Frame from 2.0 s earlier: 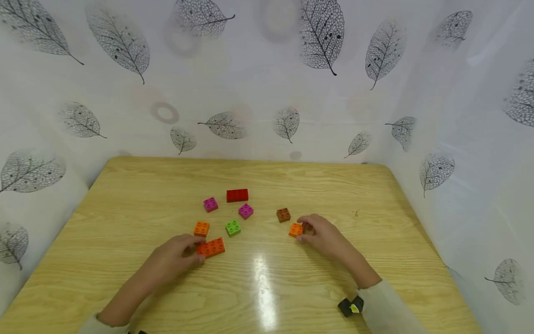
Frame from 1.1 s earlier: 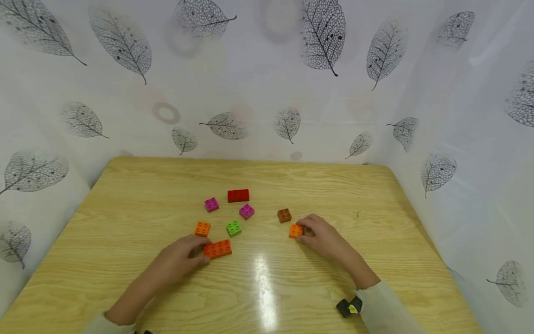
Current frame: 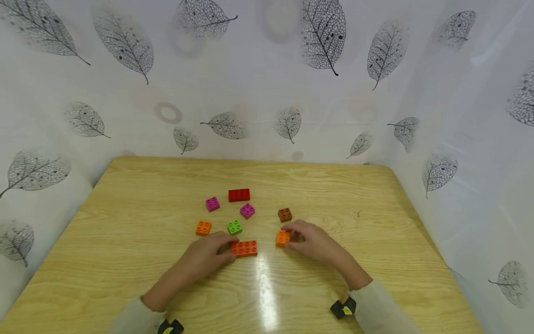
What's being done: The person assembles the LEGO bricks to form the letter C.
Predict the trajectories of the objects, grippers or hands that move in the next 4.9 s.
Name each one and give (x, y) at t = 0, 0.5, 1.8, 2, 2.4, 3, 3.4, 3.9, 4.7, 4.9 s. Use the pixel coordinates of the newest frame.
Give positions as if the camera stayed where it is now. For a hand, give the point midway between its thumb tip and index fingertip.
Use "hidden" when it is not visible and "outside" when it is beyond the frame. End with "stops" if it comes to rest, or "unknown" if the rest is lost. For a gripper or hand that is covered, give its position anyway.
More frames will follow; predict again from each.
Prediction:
small orange brick: (283, 238) (271, 242) stops
left hand: (237, 248) (243, 247) (247, 246) (247, 246) (248, 246) (247, 246) (248, 244) (241, 222) (239, 224) (237, 227)
right hand: (283, 239) (271, 245) (267, 244) stops

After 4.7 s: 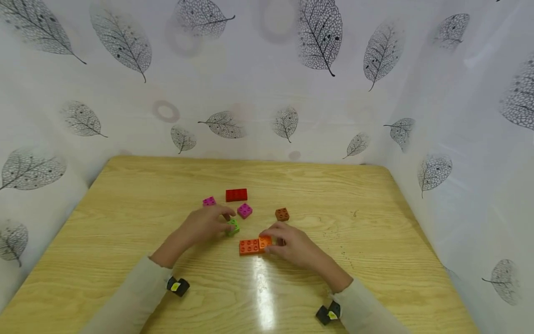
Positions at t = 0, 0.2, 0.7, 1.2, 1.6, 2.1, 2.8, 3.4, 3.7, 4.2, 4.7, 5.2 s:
small green brick: (233, 226) (232, 225) (230, 224) (232, 223) (235, 233) (237, 242) (238, 243) stops
left hand: (235, 223) (234, 226) (233, 227) (235, 225) (237, 233) (239, 242) (241, 244) (243, 244) (243, 244) (235, 239) (211, 228) (198, 226)

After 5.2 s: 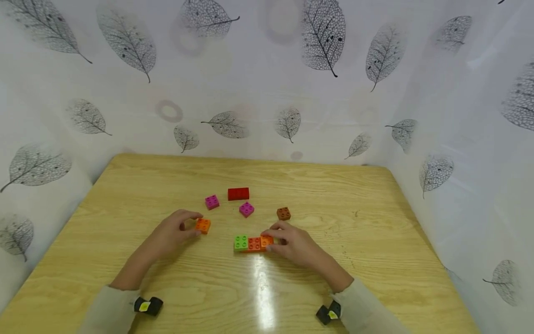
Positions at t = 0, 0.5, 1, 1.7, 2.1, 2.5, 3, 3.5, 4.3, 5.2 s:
small orange brick: (203, 225) (204, 226) (212, 228) (230, 235) (238, 239) (240, 239) stops
left hand: (201, 224) (204, 225) (212, 228) (233, 237) (240, 240) (241, 239) stops

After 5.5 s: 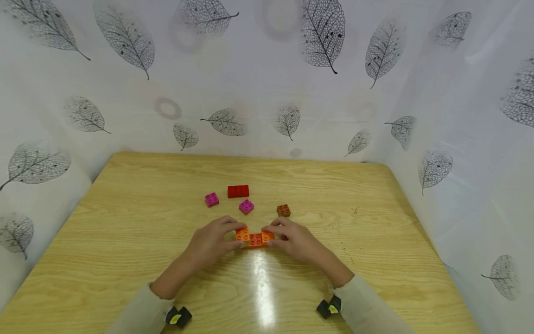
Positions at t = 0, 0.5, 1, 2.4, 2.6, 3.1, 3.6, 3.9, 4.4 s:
small magenta brick: (246, 206) (246, 206) (246, 206) (246, 209) (244, 208) (239, 212) (235, 220) (238, 226) (242, 229)
left hand: (246, 237) (237, 215) (243, 206) (246, 208) (245, 208) (240, 213) (236, 221) (239, 228) (243, 232)

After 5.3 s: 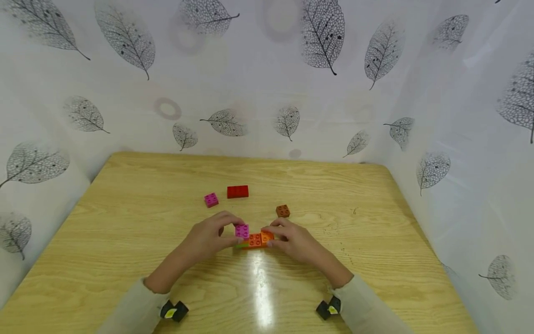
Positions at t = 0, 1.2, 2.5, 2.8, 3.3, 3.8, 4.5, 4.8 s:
small magenta brick: (211, 199) (211, 200) (213, 198) (216, 201) (222, 208) (232, 216) (241, 225) (242, 227)
left hand: (243, 234) (216, 201) (214, 199) (217, 201) (224, 208) (234, 218) (243, 228) (244, 229)

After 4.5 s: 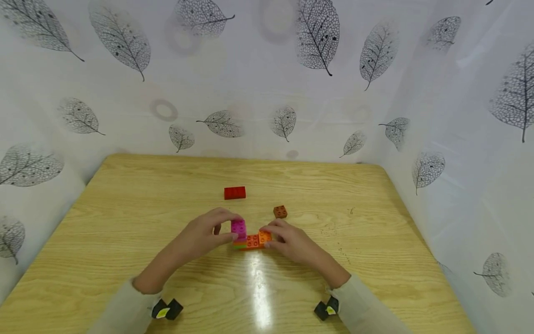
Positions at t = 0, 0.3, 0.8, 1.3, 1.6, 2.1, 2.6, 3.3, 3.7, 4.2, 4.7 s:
right hand: (261, 238) (261, 238) (261, 238) (256, 234) (246, 232) (241, 231) stops

